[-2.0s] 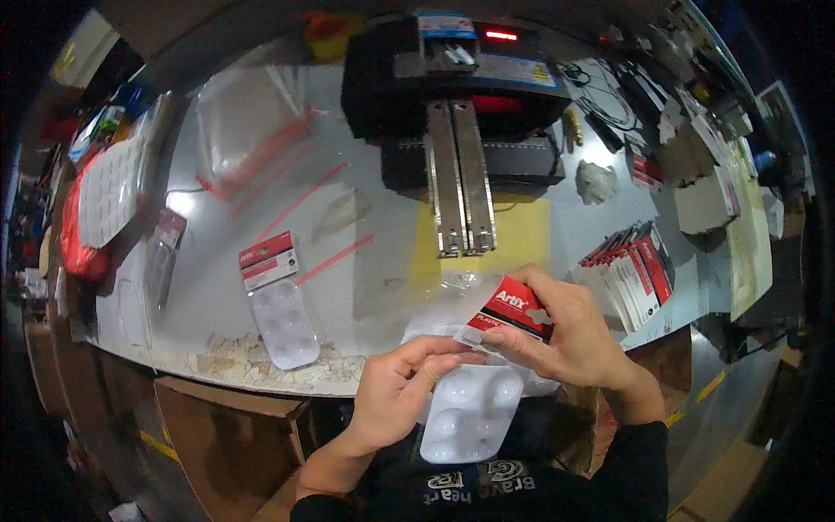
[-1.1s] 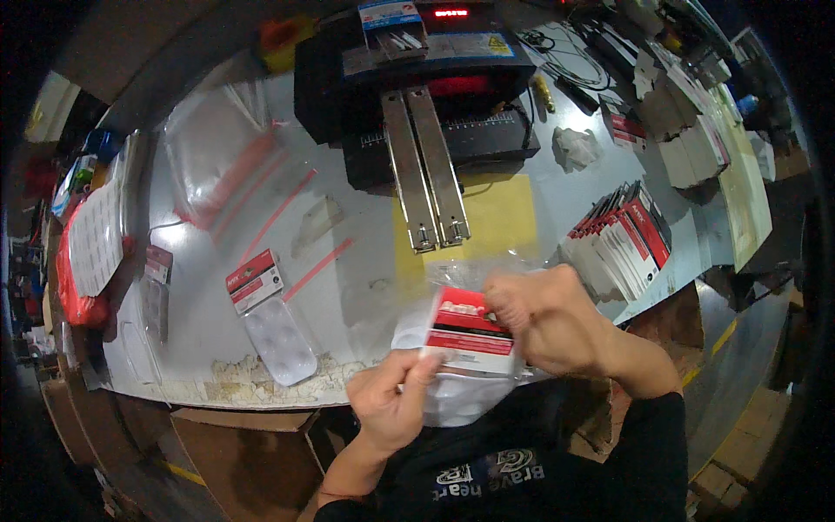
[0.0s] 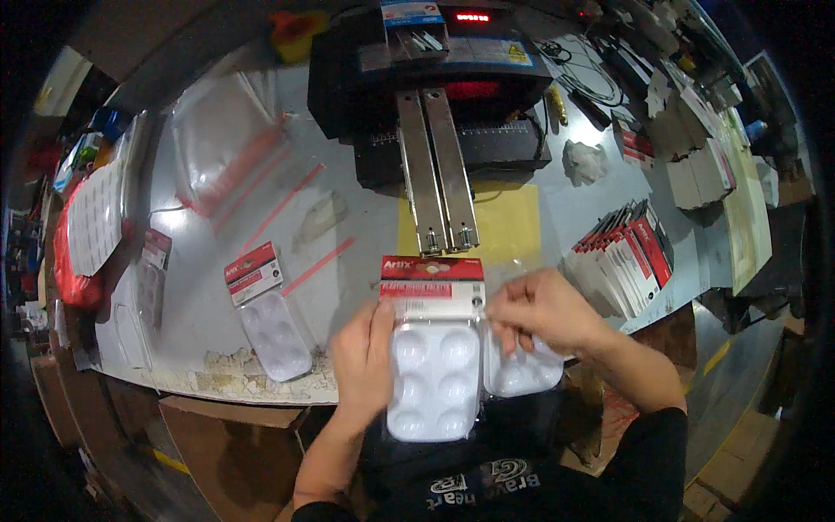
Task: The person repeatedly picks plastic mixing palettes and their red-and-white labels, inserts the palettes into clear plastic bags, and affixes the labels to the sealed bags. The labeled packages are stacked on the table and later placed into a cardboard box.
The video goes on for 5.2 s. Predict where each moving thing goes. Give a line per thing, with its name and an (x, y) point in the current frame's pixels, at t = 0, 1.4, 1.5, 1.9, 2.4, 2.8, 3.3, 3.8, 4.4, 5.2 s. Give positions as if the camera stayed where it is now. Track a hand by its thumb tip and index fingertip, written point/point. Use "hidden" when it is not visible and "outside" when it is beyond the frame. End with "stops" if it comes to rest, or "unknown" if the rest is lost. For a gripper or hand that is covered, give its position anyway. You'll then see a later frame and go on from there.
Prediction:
bagged white mixing palette: (434, 382) (292, 344) (292, 344) (292, 344) (292, 344) (292, 344) (292, 344) (292, 344) (292, 344) hidden
red-and-white label card: (432, 287) (269, 275) (269, 275) (269, 275) (269, 275) (269, 275) (269, 275) (269, 275) (269, 275) hidden
bagged white mixing palette: (524, 363) (524, 363) (526, 322) (537, 336) (470, 424) (445, 413) (437, 399) (442, 409) (441, 339) (293, 341)
red-and-white label card: hidden (644, 236) (647, 235) (662, 252) (516, 327) (468, 334) (444, 305) (436, 312) (407, 238) (265, 275)
bagged white mixing palette: hidden hidden hidden hidden hidden hidden hidden hidden (420, 413) (437, 391)
left hand: (383, 303)/(391, 317) (490, 287)/(465, 287) (491, 277)/(466, 278) (505, 286)/(487, 288) (457, 365)/(457, 354) (438, 363)/(435, 360) (389, 336)/(396, 336) (391, 338)/(400, 343) (385, 276)/(392, 292) (402, 336)/(406, 335)
right hand: (488, 313)/(492, 328) (626, 261)/(651, 211) (627, 258)/(651, 214) (641, 251)/(665, 228) (490, 344)/(508, 310) (458, 349)/(504, 325) (505, 336)/(499, 348) (496, 334)/(498, 352) (483, 259)/(478, 273) (635, 251)/(650, 223)

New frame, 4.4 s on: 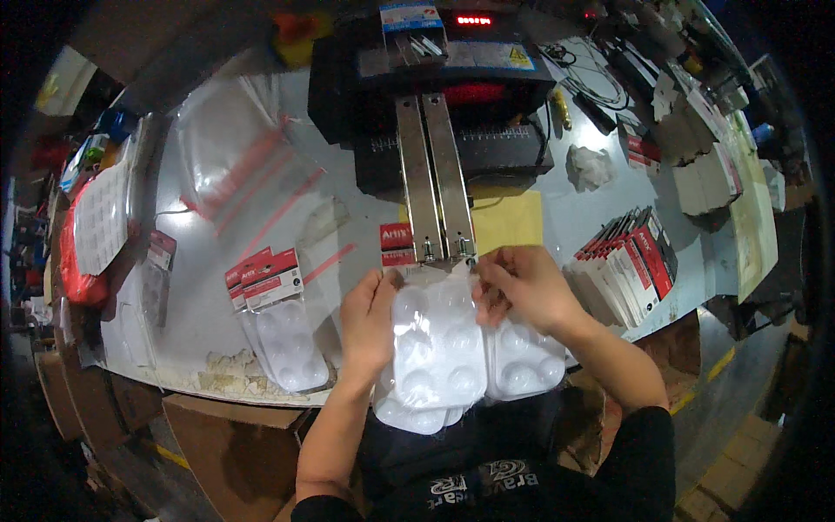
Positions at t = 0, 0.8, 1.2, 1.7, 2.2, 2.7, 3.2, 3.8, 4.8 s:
bagged white mixing palette: (438, 346) (292, 344) stops
red-and-white label card: (407, 244) (266, 278) stops
bagged white mixing palette: (417, 418) (435, 397) (454, 416) (459, 410) (461, 406) (430, 391) (445, 402) (434, 359) (248, 374)
red-and-white label card: hidden (661, 255) (515, 301) (491, 323) (485, 350) (430, 308) (434, 311) (422, 264) (220, 320)
left hand: (385, 282)/(392, 297) (399, 343)/(403, 341) (423, 366)/(430, 362) (437, 366)/(442, 361) (443, 365)/(441, 357) (381, 339)/(391, 338) (388, 340)/(400, 346) (369, 292)/(377, 297) (401, 337)/(413, 332)
right hand: (482, 266)/(477, 280) (638, 259)/(654, 230) (494, 327)/(509, 274) (504, 295)/(509, 285) (489, 341)/(498, 328) (501, 321)/(494, 332) (497, 328)/(497, 344) (493, 281)/(481, 279) (619, 282)/(655, 222)

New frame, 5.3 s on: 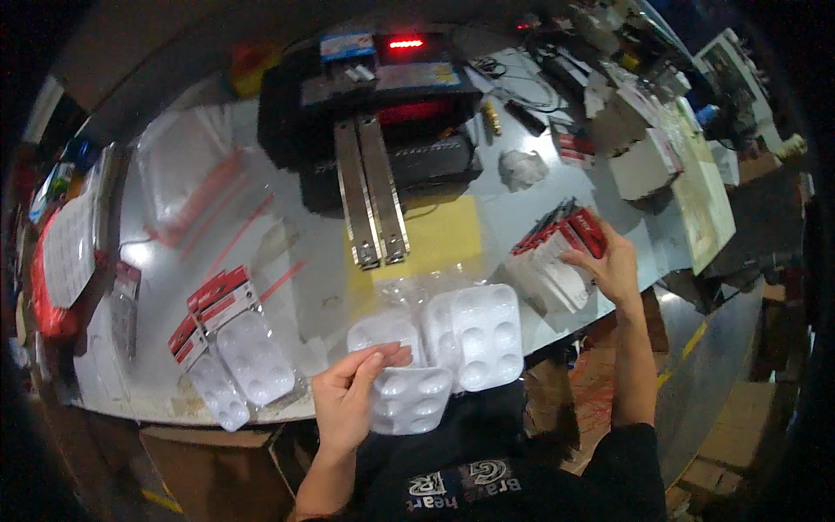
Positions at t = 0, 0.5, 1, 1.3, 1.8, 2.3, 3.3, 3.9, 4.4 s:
bagged white mixing palette: (410, 399) (440, 393) (423, 407) (413, 405) (401, 403) (392, 339) (247, 358) stops
red-and-white label card: (587, 235) (481, 326) (432, 348) (419, 332) (387, 317) (351, 255) (212, 301) stops
bagged white mixing palette: hidden hidden hidden hidden hidden hidden (442, 379) (442, 400) (418, 405)
left hand: (379, 352)/(394, 344) (410, 365)/(422, 354) (399, 373)/(398, 364) (369, 360)/(371, 357) (340, 341)/(355, 351) (338, 287)/(345, 298) (412, 339)/(411, 331) (421, 356)/(431, 355) (393, 358)/(409, 357)
right hand: (566, 253)/(589, 215) (466, 351)/(467, 306) (427, 348)/(440, 333) (453, 269)/(447, 274) (443, 337)/(445, 349) (418, 265)/(412, 279) (536, 304)/(544, 292) (512, 175)/(524, 149) (539, 161)/(537, 149)

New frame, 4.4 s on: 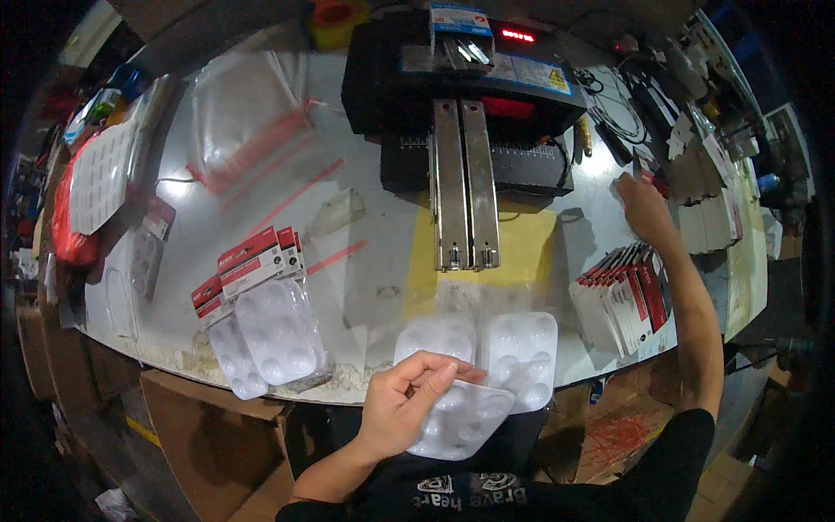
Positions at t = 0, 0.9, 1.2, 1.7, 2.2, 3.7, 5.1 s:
bagged white mixing palette: (459, 420) (480, 422) (470, 426) (442, 409) (439, 377) (268, 354) (268, 354)
red-and-white label card: hidden (541, 356) (508, 369) (456, 329) (443, 286) (251, 269) (251, 269)
bagged white mixing palette: hidden hidden hidden hidden hidden (449, 429) (440, 338)
red-and-white label card: hidden hidden hidden hidden hidden (491, 351) (418, 244)
left hand: (449, 370)/(463, 370) (467, 382)/(474, 374) (459, 386)/(461, 386) (405, 358)/(412, 354) (398, 309)/(403, 321) (441, 377)/(440, 371) (392, 268)/(396, 285)
right hand: (619, 192)/(620, 178) (527, 371)/(542, 327) (494, 388)/(509, 367) (516, 364)/(511, 358) (496, 316)/(490, 328) (475, 371)/(489, 330) (491, 274)/(484, 283)

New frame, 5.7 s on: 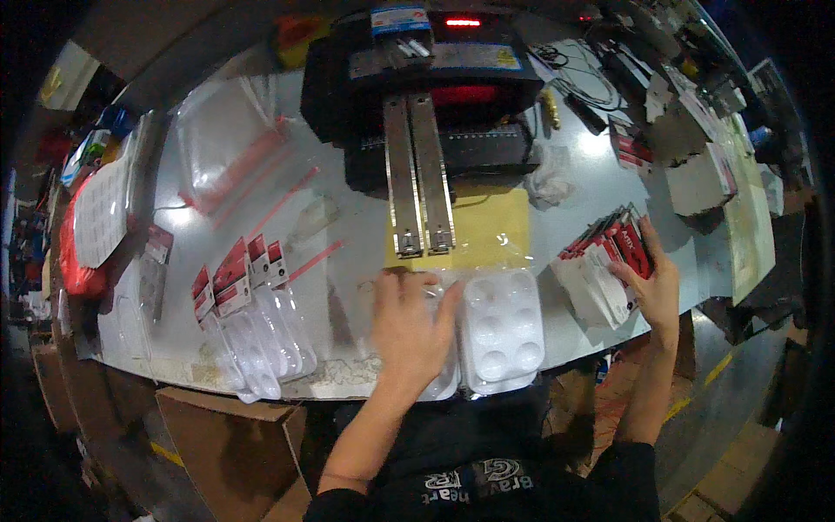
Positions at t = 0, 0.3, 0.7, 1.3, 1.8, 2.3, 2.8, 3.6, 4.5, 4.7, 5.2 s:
bagged white mixing palette: (437, 359) (494, 345) (451, 403) (430, 386) (425, 331) (246, 358) (238, 357) stops
red-and-white label card: (633, 249) (641, 262) (480, 329) (433, 300) (390, 239) (215, 291) (228, 284) stops
bagged white mixing palette: hidden hidden hidden hidden hidden (422, 350) (433, 364) (443, 403) (422, 393) (431, 355) (378, 357)
red-and-white label card: hidden hidden hidden hidden hidden (628, 249) (573, 278) (460, 338) (423, 314) (414, 268) (362, 268)
left hand: (429, 301)/(411, 291) (446, 313)/(439, 317) (434, 356)/(433, 353) (383, 336)/(392, 340) (376, 270)/(382, 285) (222, 308)/(208, 307) (400, 336)/(397, 336) (420, 352)/(417, 349) (371, 337)/(382, 342) (373, 290)/(381, 298) (304, 289)/(304, 281)
right hand: (617, 265)/(643, 224) (617, 271)/(640, 235) (468, 349)/(480, 314) (490, 340)/(485, 344) (469, 264)/(460, 273) (612, 265)/(646, 216) (553, 304)/(571, 255) (455, 344)/(464, 320) (481, 342)/(477, 350) (470, 286)/(470, 300) (568, 240)/(555, 248)

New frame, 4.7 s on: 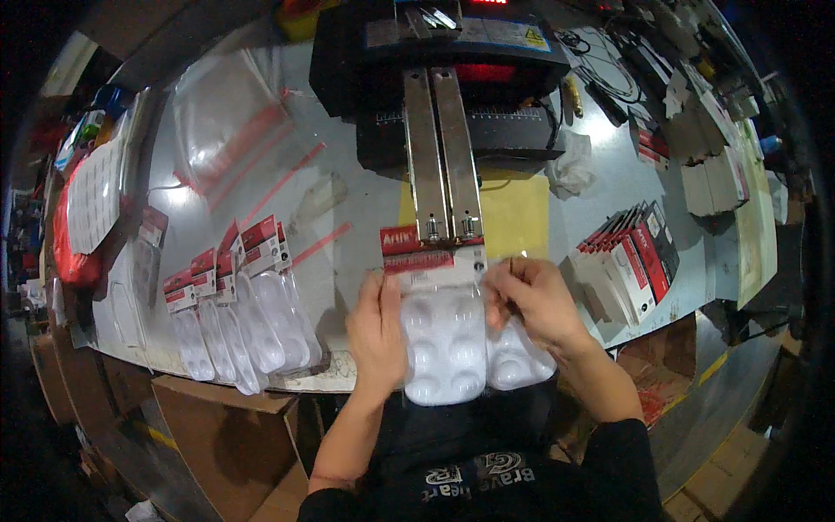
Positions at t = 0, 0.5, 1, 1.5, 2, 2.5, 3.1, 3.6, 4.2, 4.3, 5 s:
bagged white mixing palette: (444, 347) (387, 348) (270, 349) (270, 349) (270, 349) (270, 349) (270, 349) (270, 349) (270, 349) (270, 349) hidden
red-and-white label card: (431, 256) (372, 253) (227, 279) (227, 279) (227, 279) (227, 279) (227, 279) (227, 279) (227, 279) (227, 279) hidden
bagged white mixing palette: hidden (520, 327) (520, 327) (488, 396) (470, 410) (472, 404) (436, 387) (444, 368) (439, 322) (439, 319) (269, 350)
red-and-white label card: hidden hidden (653, 245) (597, 315) (502, 341) (484, 343) (438, 302) (438, 278) (402, 223) (402, 223) (228, 278)
left hand: (385, 278)/(393, 286) (309, 276)/(309, 266) (483, 283)/(466, 282) (467, 354)/(472, 348) (463, 358)/(460, 355) (454, 356)/(454, 350) (388, 321)/(402, 325) (390, 297)/(405, 304) (384, 257)/(390, 274) (381, 251)/(386, 269) (392, 300)/(371, 291)
right hand: (490, 277)/(489, 291) (594, 234)/(578, 240) (622, 265)/(658, 214) (559, 321)/(587, 276) (489, 360)/(521, 332) (487, 332)/(518, 315) (497, 333)/(490, 343) (494, 297)/(496, 312) (491, 251)/(486, 263) (487, 246)/(481, 259) (617, 268)/(658, 210)

